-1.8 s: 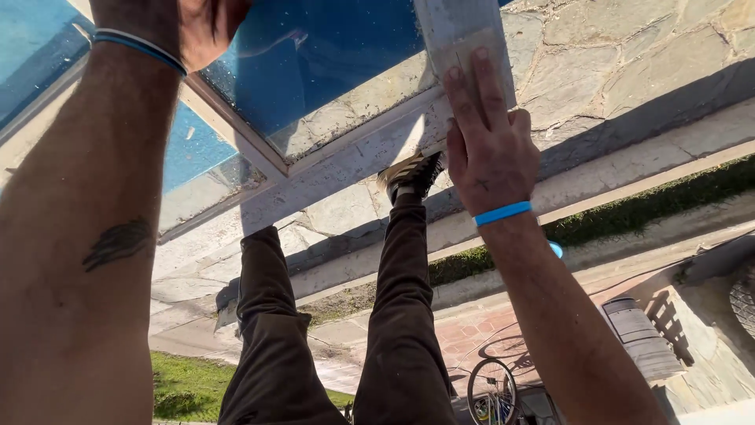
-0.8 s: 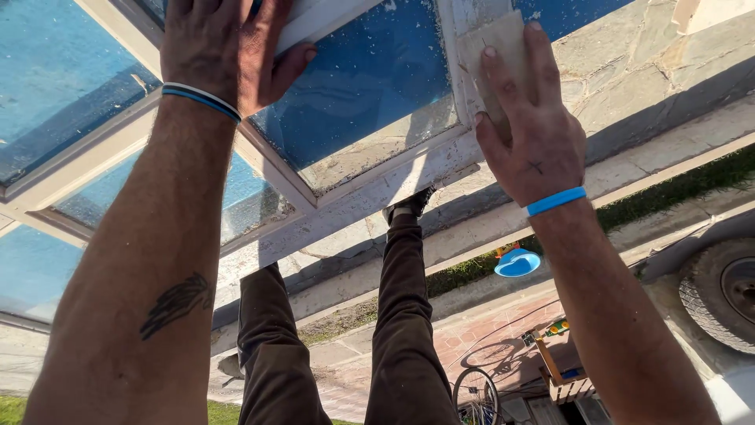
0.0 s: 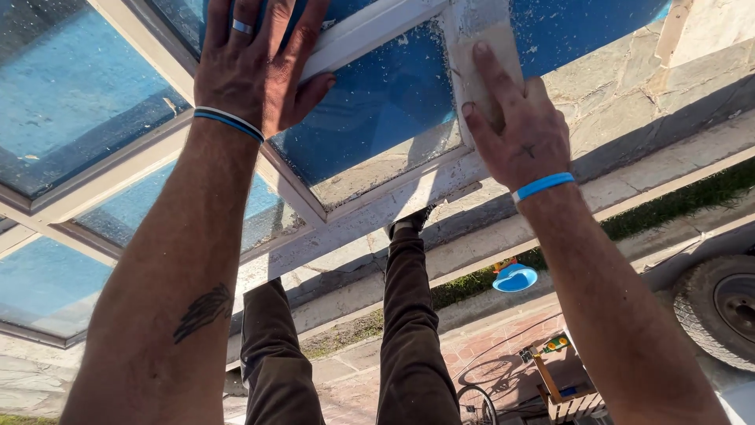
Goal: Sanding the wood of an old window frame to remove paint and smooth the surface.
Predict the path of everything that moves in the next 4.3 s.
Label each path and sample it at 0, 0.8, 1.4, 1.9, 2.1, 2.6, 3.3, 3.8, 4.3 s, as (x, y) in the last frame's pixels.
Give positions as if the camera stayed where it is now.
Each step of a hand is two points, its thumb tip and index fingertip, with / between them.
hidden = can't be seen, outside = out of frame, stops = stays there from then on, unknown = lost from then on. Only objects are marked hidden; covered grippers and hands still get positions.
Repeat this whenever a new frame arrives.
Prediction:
beige rectangular sanding block: (499, 98) (510, 87) outside outside outside outside (487, 7) outside (492, 66)
left hand: (335, 77)/outside (336, 78)/outside (329, 70)/outside (321, 72)/outside (325, 78)/outside (320, 80)/outside (319, 81)/outside (318, 90)/outside (318, 81)/outside
right hand: (469, 100)/(487, 45) (476, 89)/(488, 29) outside outside outside outside (448, 8)/outside outside (458, 50)/outside

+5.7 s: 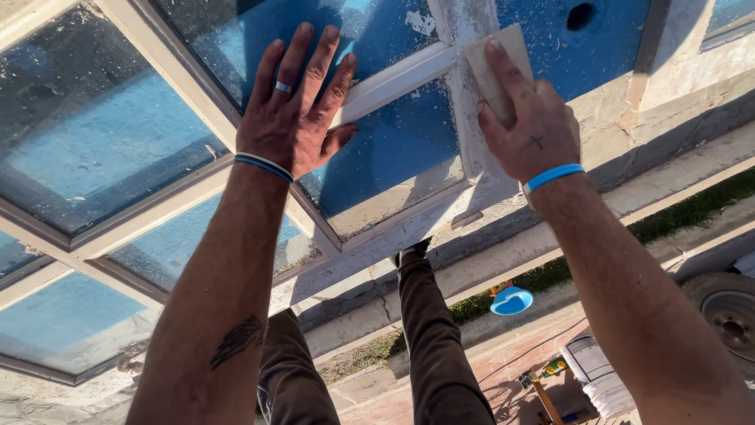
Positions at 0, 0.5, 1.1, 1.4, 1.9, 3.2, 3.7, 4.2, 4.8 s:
beige rectangular sanding block: (511, 100) (514, 98) (517, 91) (503, 63) (502, 91) (513, 209) (531, 217) (542, 293) (438, 287)
right hand: (481, 104)/(493, 44) (485, 102)/(502, 42) (489, 97)/(494, 36) (462, 44)/(479, 22) (474, 109)/(483, 53) (489, 204)/(502, 163) (505, 207)/(522, 166) (519, 270)/(546, 238) (465, 321)/(452, 287)

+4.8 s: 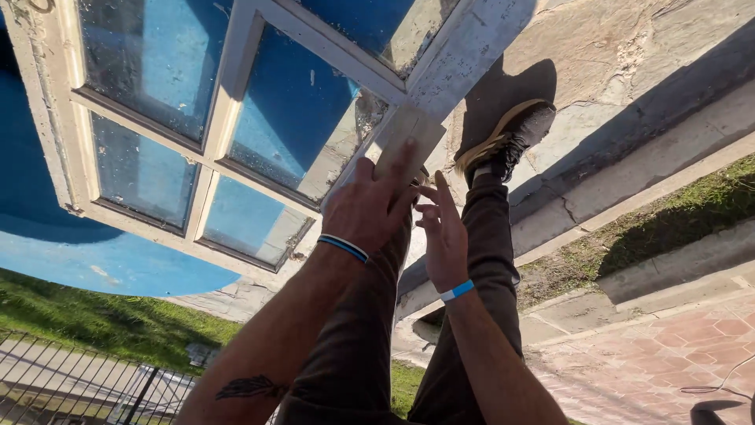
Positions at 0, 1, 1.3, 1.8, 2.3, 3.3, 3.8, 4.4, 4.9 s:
beige rectangular sanding block: (389, 163) (411, 180) (422, 162) (428, 151) (415, 162) (406, 166) (469, 131) (518, 129) (507, 137)
left hand: (412, 190)/(407, 141) (424, 195)/(420, 156) (434, 190)/(428, 149) (444, 182)/(438, 139) (438, 178)/(428, 136) (429, 188)/(424, 146) (495, 155)/(487, 101) (551, 146)/(531, 91) (534, 155)/(524, 101)
right hand: (424, 207)/(429, 170) (487, 156)/(436, 142) (487, 155)/(434, 141) (478, 157)/(430, 144) (481, 156)/(432, 143) (490, 144)/(431, 134) outside outside outside

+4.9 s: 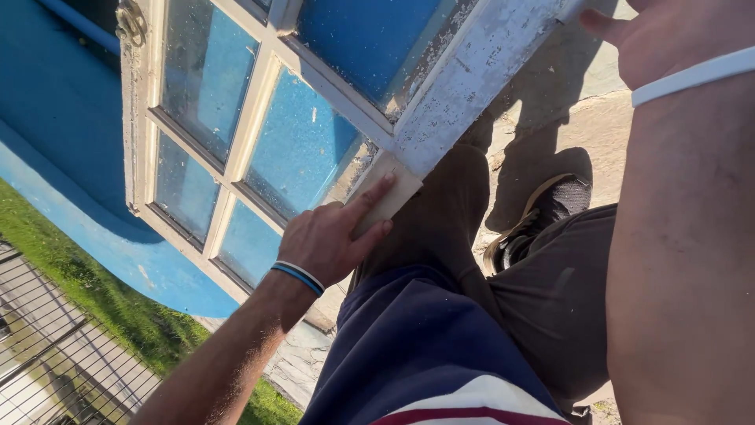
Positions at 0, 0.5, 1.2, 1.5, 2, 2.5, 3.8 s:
beige rectangular sanding block: (367, 204) (368, 203) (425, 117) (394, 173) (434, 98) (407, 130) (499, 23)
left hand: (389, 226)/(391, 176) (386, 222)/(386, 172) (443, 151)/(439, 95) (420, 184)/(415, 132) (454, 125)/(445, 60) (438, 139)/(424, 79) (525, 47)/outside
right hand: (587, 52)/(554, 36) (586, 101)/(550, 82) outside outside (567, 18)/outside (575, 13)/outside (571, 42)/outside

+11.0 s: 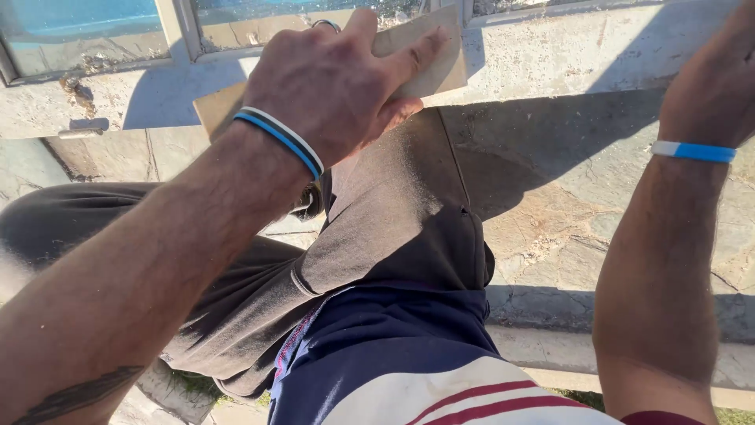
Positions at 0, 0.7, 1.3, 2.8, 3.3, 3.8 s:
beige rectangular sanding block: (336, 83) (399, 58) (486, 52) (298, 45) (95, 104) (162, 133)
left hand: (405, 87)/(428, 20) (473, 71)/(517, 1) (536, 75)/(589, 12) (391, 65)/outside (137, 112)/(122, 46) (157, 147)/(92, 82)
right hand: outside/(707, 50) (752, 11)/(732, 22) outside outside unknown

